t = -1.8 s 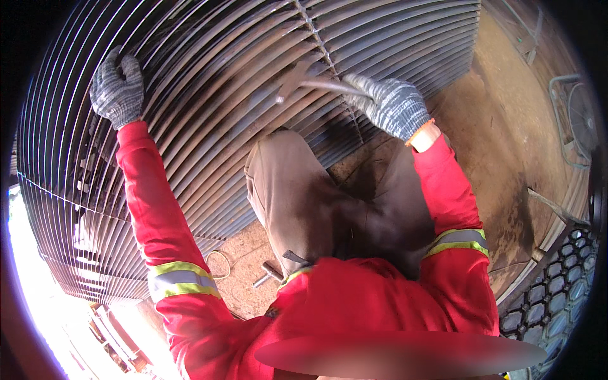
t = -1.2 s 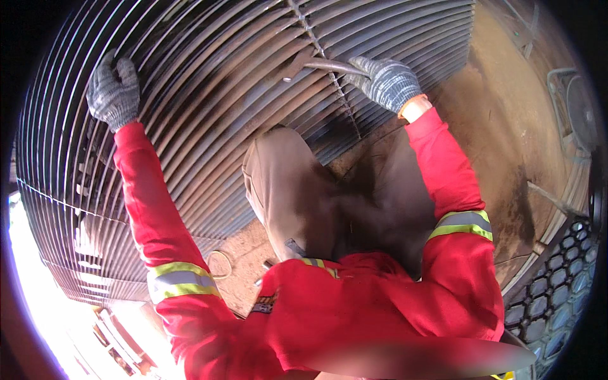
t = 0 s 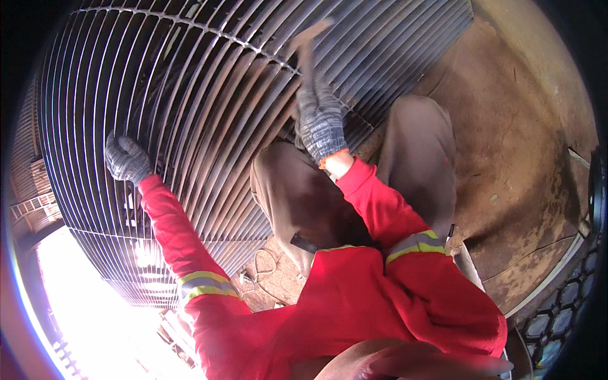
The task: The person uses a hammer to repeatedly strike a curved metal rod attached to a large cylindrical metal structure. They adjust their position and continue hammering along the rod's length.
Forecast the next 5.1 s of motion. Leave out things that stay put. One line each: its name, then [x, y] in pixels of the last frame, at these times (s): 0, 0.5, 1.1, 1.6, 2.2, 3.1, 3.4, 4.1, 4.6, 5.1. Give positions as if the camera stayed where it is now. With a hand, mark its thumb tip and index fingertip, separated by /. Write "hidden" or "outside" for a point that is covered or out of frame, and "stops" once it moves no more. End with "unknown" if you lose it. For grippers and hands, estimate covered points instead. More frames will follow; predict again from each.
metal chipping hammer: [306, 53] [311, 53] [289, 49] [292, 46] [296, 44] [279, 36] [277, 27] [259, 24] [260, 3] [247, 1]
right hand: [301, 89]/[309, 71] [303, 94]/[309, 75] [290, 85]/[305, 60] [288, 95]/[297, 71] [288, 98]/[302, 73] [263, 98]/[282, 65] [266, 89]/[283, 56] [253, 83]/[271, 50] [248, 79]/[270, 37] [233, 73]/[252, 33]

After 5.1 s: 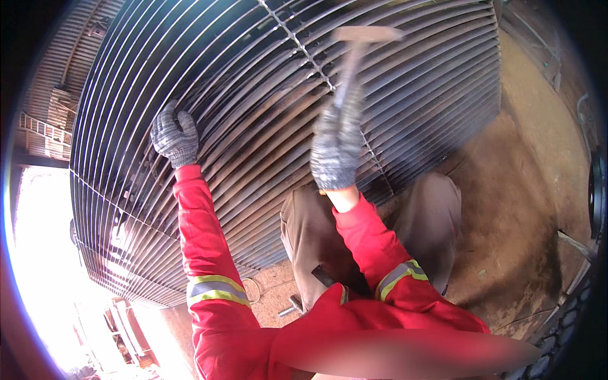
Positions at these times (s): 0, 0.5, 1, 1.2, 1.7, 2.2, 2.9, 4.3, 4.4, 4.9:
metal chipping hammer: [354, 56] [386, 134] [364, 130] [401, 134] [379, 139] [375, 143] [373, 155] [389, 159] [372, 157] [395, 161]
right hand: [321, 109]/[347, 83] [359, 168]/[371, 154] [353, 164]/[364, 151] [367, 164]/[383, 152] [351, 174]/[369, 162] [356, 179]/[369, 168] [356, 186]/[374, 175] [361, 184]/[379, 176] [355, 184]/[373, 176] [364, 184]/[381, 178]

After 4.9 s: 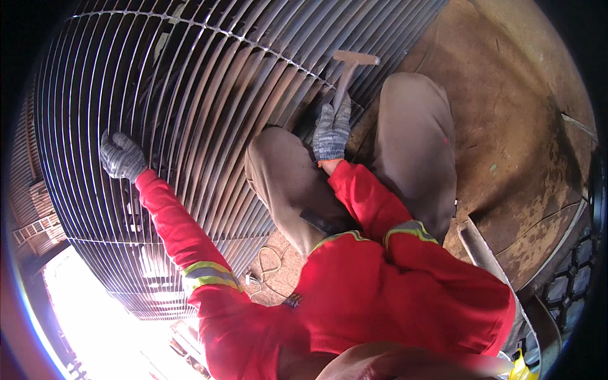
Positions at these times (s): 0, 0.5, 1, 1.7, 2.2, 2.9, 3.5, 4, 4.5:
metal chipping hammer: [348, 73] [334, 84] [353, 85] [354, 92] [350, 95] [340, 97] [310, 91] [295, 86] [291, 93]
right hand: [323, 109]/[341, 96] [322, 113]/[335, 101] [335, 115]/[348, 102] [344, 118]/[354, 105] [338, 117]/[346, 112] [332, 129]/[336, 122] [308, 118]/[314, 104] [302, 115]/[307, 110] [302, 121]/[303, 115]

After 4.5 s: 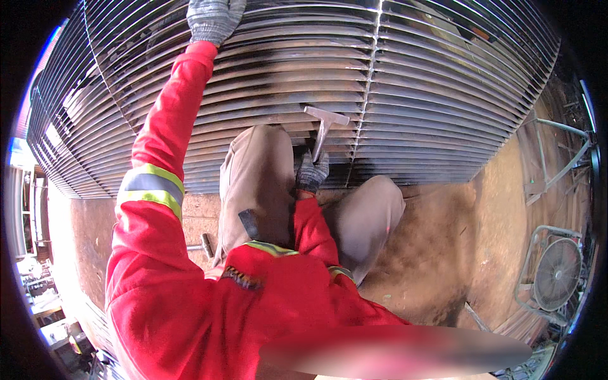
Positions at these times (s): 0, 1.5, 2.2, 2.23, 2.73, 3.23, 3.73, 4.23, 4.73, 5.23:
metal chipping hammer: [323, 128] [336, 93] [348, 44] [347, 39] [362, 27] [362, 19] [371, 47] [375, 39] [373, 37] [361, 55]
right hand: [307, 151]/[312, 148] [343, 133]/[357, 118] [386, 81]/[392, 56] [387, 78]/[392, 53] [395, 55]/[408, 39] [399, 41]/[405, 27] [400, 70]/[411, 54] [399, 61]/[411, 49] [397, 60]/[409, 51] [387, 78]/[398, 59]

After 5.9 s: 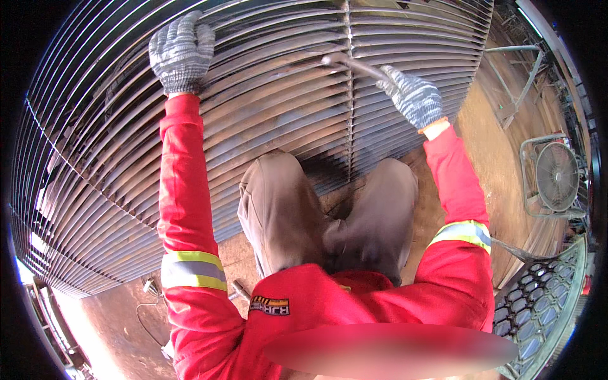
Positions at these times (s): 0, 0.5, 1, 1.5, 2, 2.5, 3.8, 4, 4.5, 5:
metal chipping hammer: [353, 64] [365, 73] [323, 74] [300, 118] [296, 122] [297, 125] [171, 182] [140, 204] [93, 181] [83, 177]
left hand: [203, 26]/[198, 13] [240, 9]/outside [215, 28]/[201, 17] [213, 24]/[201, 13] [214, 25]/[200, 14] [213, 26]/[201, 14] [207, 227]/[183, 206] [168, 237]/[160, 235] [85, 213]/[73, 223] [80, 199]/[67, 207]
right hand: [378, 86]/[384, 68] [393, 90]/[394, 72] [347, 107]/[346, 104] [298, 148]/[292, 144] [287, 150]/[289, 157] [285, 153]/[290, 163] [182, 221]/[183, 205] [176, 213]/[160, 196] [200, 88]/[194, 64] [200, 89]/[192, 67]

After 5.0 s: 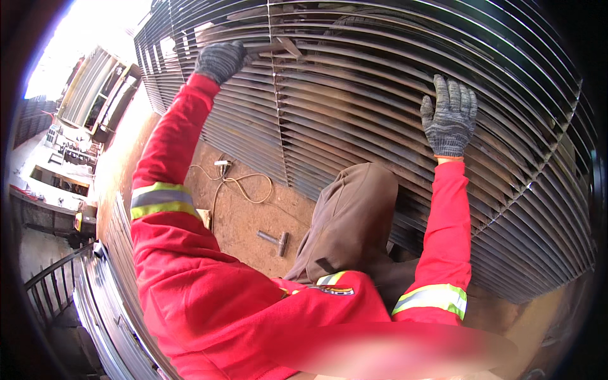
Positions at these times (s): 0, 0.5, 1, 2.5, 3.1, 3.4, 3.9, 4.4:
metal chipping hammer: [273, 47] [273, 63] [278, 54] [277, 75] [265, 69] [272, 102] [259, 84] [264, 87]
left hand: [255, 58]/[236, 51] [254, 74]/[231, 70] [260, 66]/[236, 75] [262, 92]/[244, 91] [255, 88]/[245, 95] [258, 116]/[242, 119] [252, 99]/[239, 105] [254, 100]/[243, 103]

